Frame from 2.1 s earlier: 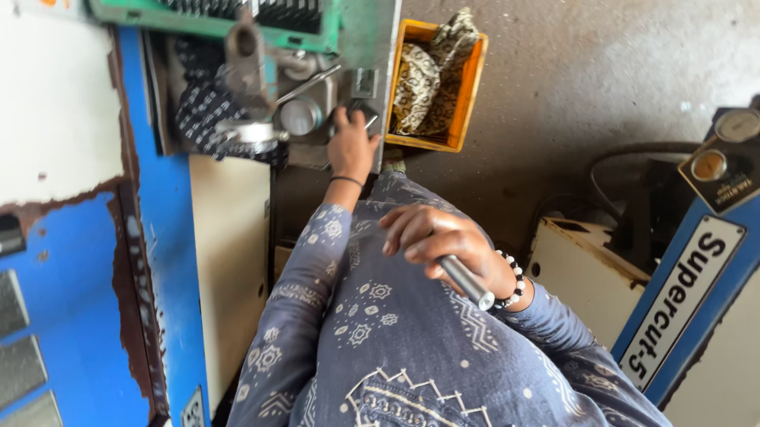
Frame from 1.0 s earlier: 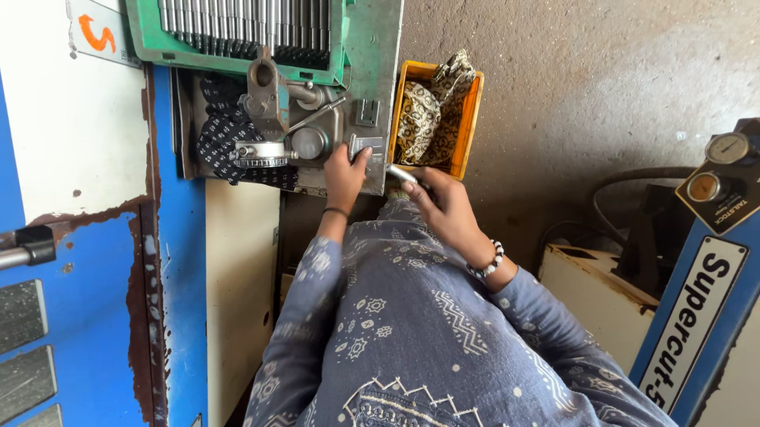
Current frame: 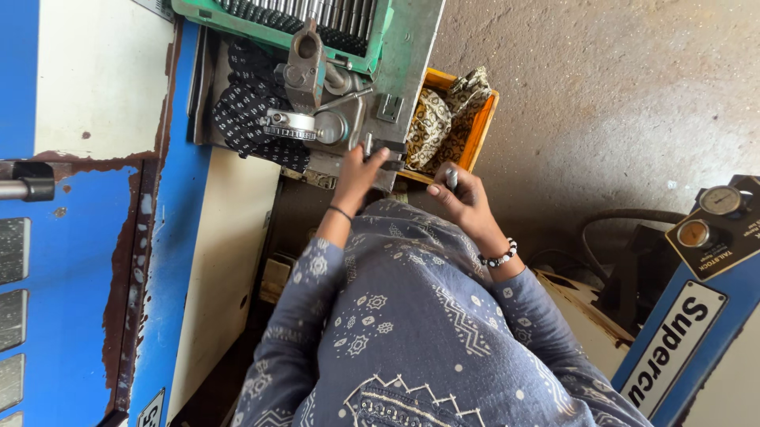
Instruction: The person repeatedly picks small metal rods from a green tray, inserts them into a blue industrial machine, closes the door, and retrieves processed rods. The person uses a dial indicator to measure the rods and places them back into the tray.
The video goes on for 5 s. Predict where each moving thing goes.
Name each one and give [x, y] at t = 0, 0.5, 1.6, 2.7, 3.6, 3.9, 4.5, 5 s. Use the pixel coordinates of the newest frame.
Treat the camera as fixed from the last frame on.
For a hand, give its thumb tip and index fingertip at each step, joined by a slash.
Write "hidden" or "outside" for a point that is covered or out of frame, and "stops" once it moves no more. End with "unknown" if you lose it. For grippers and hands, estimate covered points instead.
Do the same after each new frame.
shiny machined metal rod: [451, 180] [465, 197] [501, 216] [433, 177] [420, 201] [419, 200] [432, 227] [561, 187]
slim steel rod: [367, 147] hidden hidden [400, 164] [379, 202] [384, 203] [389, 218] [362, 211]
small dark steel snap gauge: [387, 154] [378, 131] hidden [374, 133] stops
grey steel snap gauge: [388, 108] [388, 108] [397, 105] [409, 180] [396, 212] [400, 215] [407, 237] [384, 222]
left hand: [387, 149]/[377, 158] [371, 136]/[363, 121] [397, 116]/[385, 91] [416, 166]/[427, 161] [412, 228]/[417, 178] [417, 233]/[425, 184] [420, 266]/[443, 208] [401, 250]/[409, 194]
right hand: [429, 186]/[439, 190] [458, 207]/[454, 197] [512, 217]/[467, 229] [441, 177]/[424, 180] [440, 199]/[428, 219] [438, 207]/[438, 222] [451, 220]/[443, 256] [548, 207]/[523, 180]

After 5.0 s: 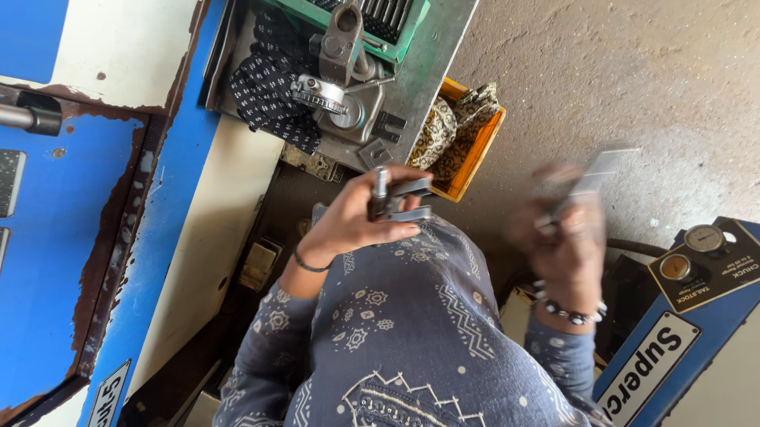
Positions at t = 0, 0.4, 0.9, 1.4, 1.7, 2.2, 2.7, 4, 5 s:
shiny machined metal rod: [582, 190] [449, 205] [434, 213] [607, 170] [517, 194] [511, 178] [453, 199] [390, 340] [368, 31]
slim steel rod: [380, 190] [390, 203] [396, 209] [403, 135] [422, 97] [403, 126] [322, 208] [286, 323] [271, 142]
grey steel snap gauge: [405, 200] [417, 213] [422, 222] [418, 139] [417, 107] [407, 102] stops
left hand: [415, 233]/[429, 179] [424, 244]/[439, 184] [428, 255]/[446, 198] [429, 154]/[421, 135] [430, 116]/[414, 97] [417, 130]/[409, 119] [322, 213]/[356, 183] outside/[375, 329] [289, 148]/[275, 93]
right hand: [567, 207]/[544, 180] [458, 228]/[452, 234] [453, 230]/[432, 226] [583, 185]/[560, 191] [499, 197]/[494, 184] [494, 171]/[493, 157] [426, 195]/[422, 168] [320, 303]/[312, 246] [369, 67]/[367, 62]

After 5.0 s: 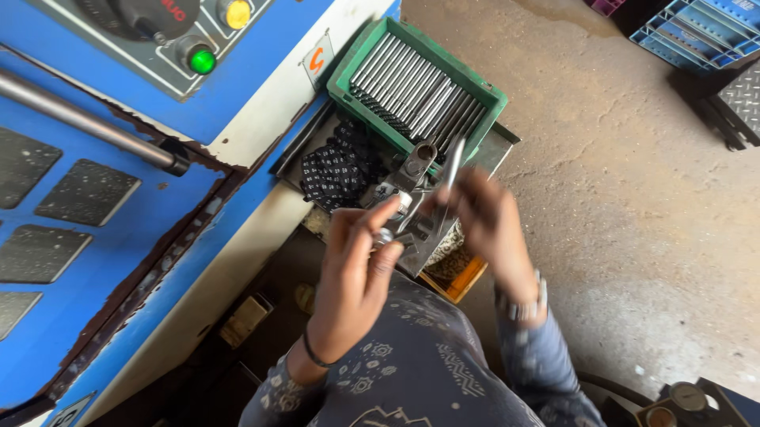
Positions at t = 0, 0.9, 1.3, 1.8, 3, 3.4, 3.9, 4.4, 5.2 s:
slim steel rod: [385, 236] [273, 249] [228, 260] [186, 276] [134, 232] [156, 249] [157, 236] [138, 240] [90, 289]
blue sliding machine door with chipped paint: [59, 208] [59, 208] [59, 208] [59, 208] [59, 208] [59, 208] [59, 208] outside outside
left hand: [397, 243]/[397, 206] [283, 250]/[295, 231] [231, 266]/[256, 255] [186, 153]/[137, 134] [201, 123]/[166, 118] [185, 124]/[165, 128] [178, 127]/[160, 131] [194, 120]/[167, 120] [149, 181]/[117, 180]
right hand: [446, 194]/[444, 190] [458, 159]/[459, 163] [297, 293]/[284, 280] [179, 301]/[168, 284] [115, 236]/[126, 226] [123, 250]/[153, 231] [115, 236]/[140, 233] [89, 242]/[112, 240] [37, 293]/[65, 283]

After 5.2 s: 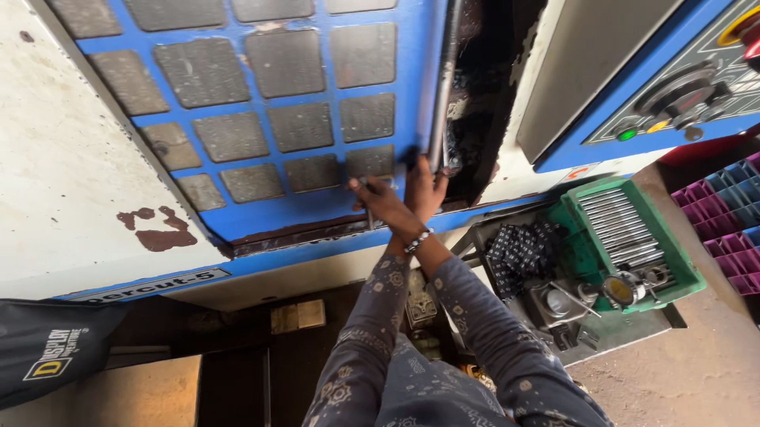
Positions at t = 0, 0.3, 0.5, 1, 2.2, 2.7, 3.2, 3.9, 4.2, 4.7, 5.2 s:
slim steel rod: [368, 204] [318, 229] [294, 241] [324, 198] [314, 133] [308, 138] [293, 141] [292, 126] [295, 128] [291, 124] hidden
shiny machined metal rod: hidden hidden hidden hidden [299, 134] [294, 132] [287, 131] [293, 143] [294, 152] [310, 146] [481, 207]
blue sliding machine door with chipped paint: [261, 89] [230, 110] [219, 116] [196, 111] [172, 103] [172, 103] [172, 103] [172, 103] [172, 103] [190, 118] [192, 151]
left hand: [445, 171]/[429, 158] [389, 177]/[376, 172] [357, 180]/[346, 176] [305, 183]/[295, 189] [240, 196]/[236, 204] [239, 198]/[236, 205] [238, 203]/[235, 210] [244, 211]/[240, 217] [248, 213]/[244, 219] [242, 194]/[234, 203] [236, 207]/[205, 196]
right hand: [354, 183]/[353, 191] [298, 213]/[297, 219] [268, 224]/[265, 231] [297, 208]/[290, 213] [337, 113]/[318, 122] [308, 118]/[302, 128] [284, 119]/[281, 129] [278, 162]/[307, 123] [279, 160]/[308, 125] [305, 156]/[312, 135] [483, 213]/[486, 216]

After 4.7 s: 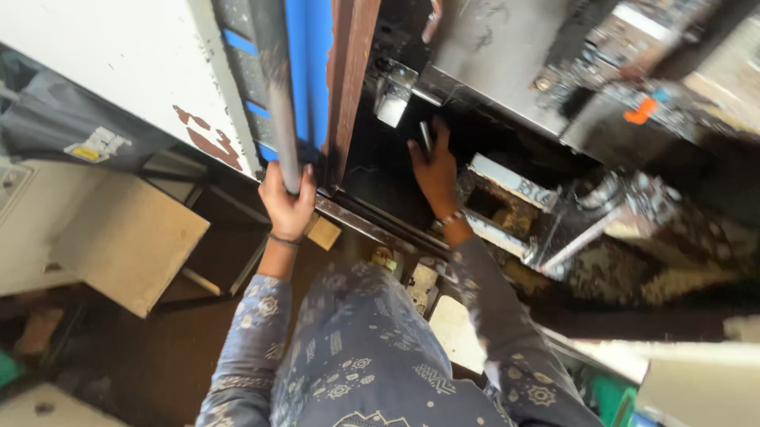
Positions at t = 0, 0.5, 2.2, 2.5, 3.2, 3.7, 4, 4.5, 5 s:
shiny machined metal rod: [426, 138] [534, 372] outside outside outside outside outside outside outside
blue sliding machine door with chipped paint: [291, 77] [285, 102] [420, 363] stops
left hand: [309, 164]/[295, 170] [306, 149]/[283, 117] unknown
right hand: [413, 143]/[438, 125] [531, 375]/[531, 376] outside outside outside outside stops

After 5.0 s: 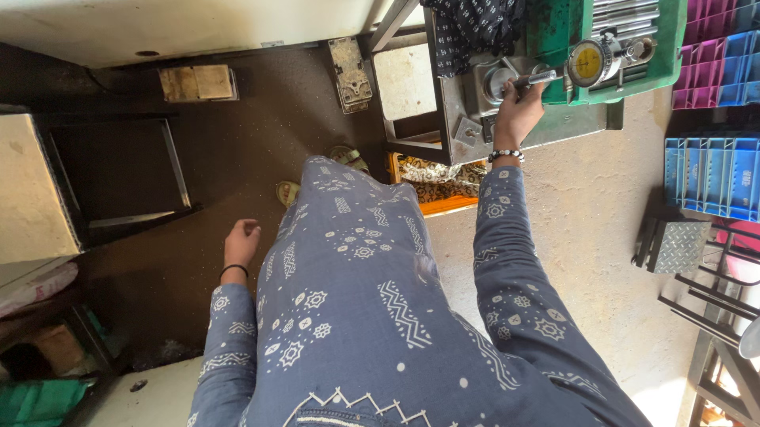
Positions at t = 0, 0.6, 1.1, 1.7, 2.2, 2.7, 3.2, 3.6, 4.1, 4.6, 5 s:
left hand: [259, 227]/[253, 221] [277, 229]/[270, 223] [258, 227]/[262, 219] outside outside outside outside outside outside outside outside
right hand: [509, 84]/[519, 79] [504, 86]/[530, 77] [307, 168]/[303, 159] outside outside outside outside outside outside outside outside

